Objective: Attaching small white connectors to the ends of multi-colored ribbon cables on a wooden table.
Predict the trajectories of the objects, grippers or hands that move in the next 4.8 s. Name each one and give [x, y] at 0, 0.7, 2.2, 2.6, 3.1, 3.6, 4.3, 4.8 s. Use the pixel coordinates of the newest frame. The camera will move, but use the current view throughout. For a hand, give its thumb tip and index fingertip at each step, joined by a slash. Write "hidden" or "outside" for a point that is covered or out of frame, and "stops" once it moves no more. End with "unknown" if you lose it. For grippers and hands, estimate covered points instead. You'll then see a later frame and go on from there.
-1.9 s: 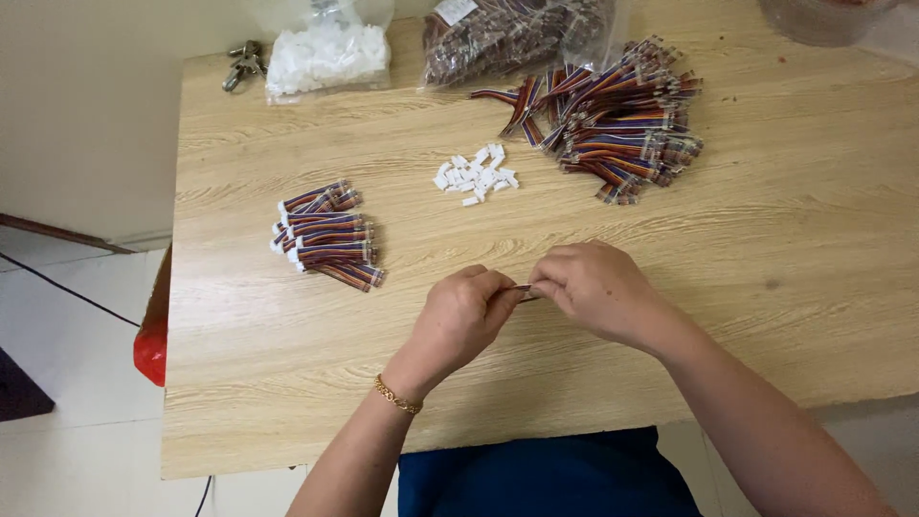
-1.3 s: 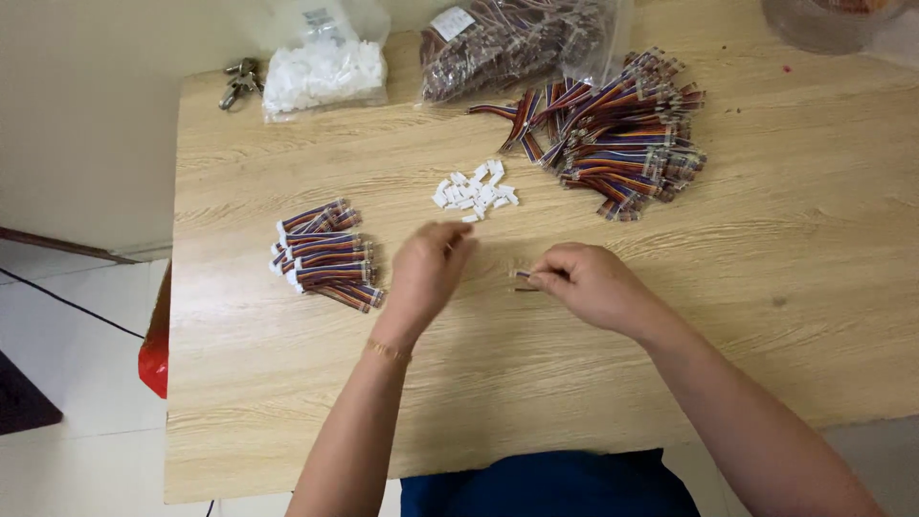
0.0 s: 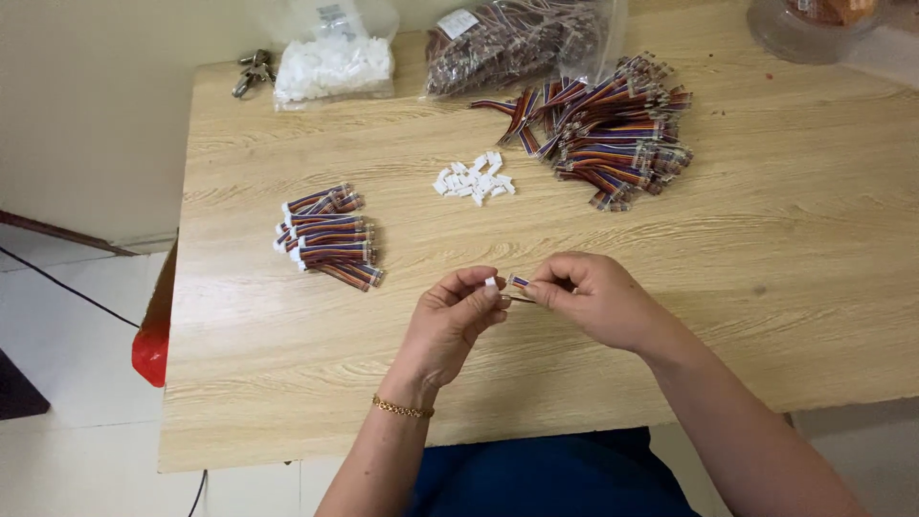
multi-colored ribbon cable: [526, 289] [516, 302] [516, 298] [512, 297] [512, 295] [513, 298] [511, 297] [509, 304]
left hand: [495, 291]/[494, 274] [477, 293]/[483, 281] [491, 289]/[498, 293] [489, 285]/[498, 292] [496, 292]/[501, 296] [494, 290]/[499, 291] [475, 283]/[490, 285] [479, 297]/[488, 278]
right hand: [529, 290]/[535, 300] [522, 306]/[526, 318] [519, 301]/[525, 308] [518, 299]/[525, 309] [514, 296]/[519, 307] [516, 298]/[520, 309] [516, 299]/[520, 308] [512, 306]/[521, 315]

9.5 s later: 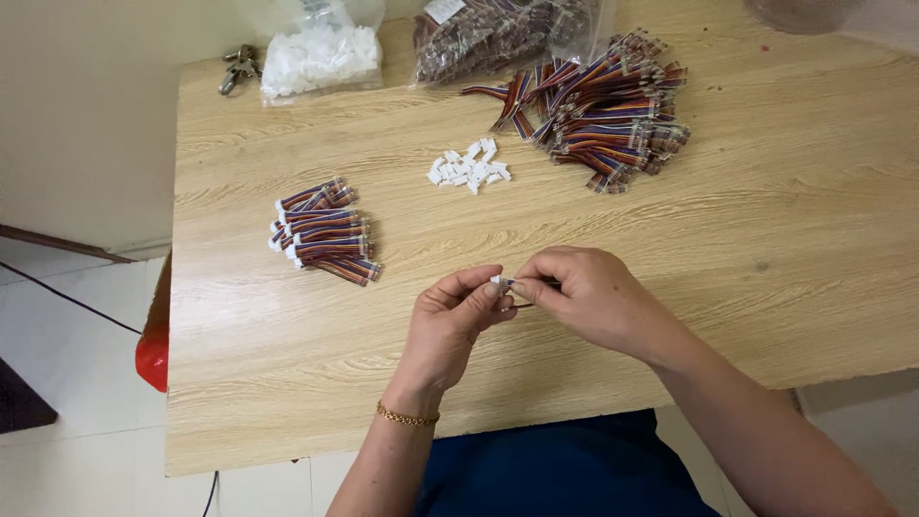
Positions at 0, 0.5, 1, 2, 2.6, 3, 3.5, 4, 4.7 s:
multi-colored ribbon cable: [511, 287] [508, 289] [508, 289] [510, 289] [515, 287] [509, 283] [509, 283] [509, 278] [507, 264]
small white connector: [497, 283] [496, 283] [496, 284] [498, 285] [501, 281] [497, 277] [498, 276] [498, 272] [496, 256]
left hand: [493, 289]/[497, 273] [491, 288]/[495, 272] [492, 289]/[496, 273] [494, 290]/[498, 275] [498, 287]/[504, 274] [493, 283]/[497, 268] [498, 281]/[500, 272] [495, 277]/[498, 268] [492, 258]/[497, 252]
right hand: [519, 282]/[519, 293] [518, 284]/[529, 295] [515, 290]/[532, 298] [520, 289]/[535, 299] [523, 279]/[532, 292] [521, 275]/[526, 289] [521, 275]/[530, 288] [514, 267]/[529, 278] [518, 253]/[528, 266]

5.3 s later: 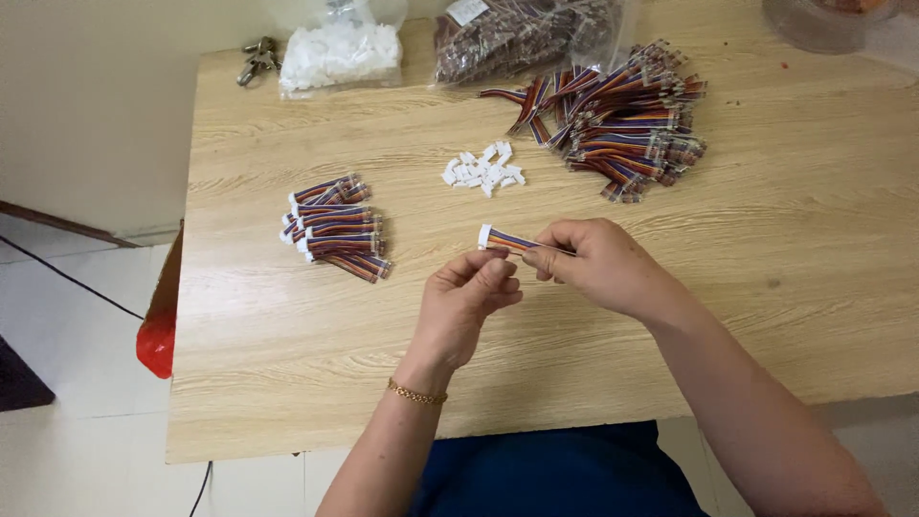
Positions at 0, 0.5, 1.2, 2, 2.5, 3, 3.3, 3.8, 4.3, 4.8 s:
multi-colored ribbon cable: [523, 247] [517, 248] [526, 245] [525, 253] [523, 258] [521, 265] stops
small white connector: [484, 237] [468, 237] [479, 232] [499, 244] [501, 253] [498, 258] stops
left hand: [500, 262]/[503, 258] [515, 262]/[514, 265] [483, 251]/[487, 260] [495, 258]/[502, 265] [490, 254]/[495, 245] [494, 261]/[499, 252] [497, 270]/[505, 253] [495, 269]/[503, 253] [497, 269]/[501, 251] [502, 267]/[505, 250]
right hand: [530, 254]/[535, 267] [534, 266]/[535, 271] [548, 262]/[546, 265] [524, 264]/[528, 267] [521, 271]/[527, 277] [520, 285]/[529, 290] [526, 278]/[537, 287] stops

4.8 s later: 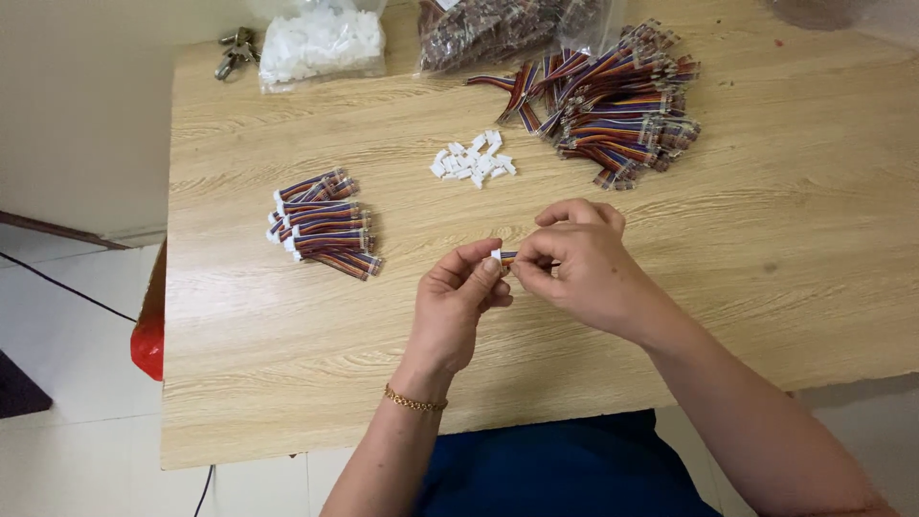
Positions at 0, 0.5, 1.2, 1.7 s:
multi-colored ribbon cable: [511, 258] [512, 259] [341, 211] [323, 207]
small white connector: [495, 256] [499, 257] [295, 218] [276, 204]
left hand: [495, 262]/[497, 244] [499, 266]/[497, 247] [295, 226]/[290, 211] [319, 222]/[298, 200]
right hand: [519, 269]/[528, 277] [518, 267]/[525, 274] [540, 84]/[531, 81] [485, 72]/[493, 78]

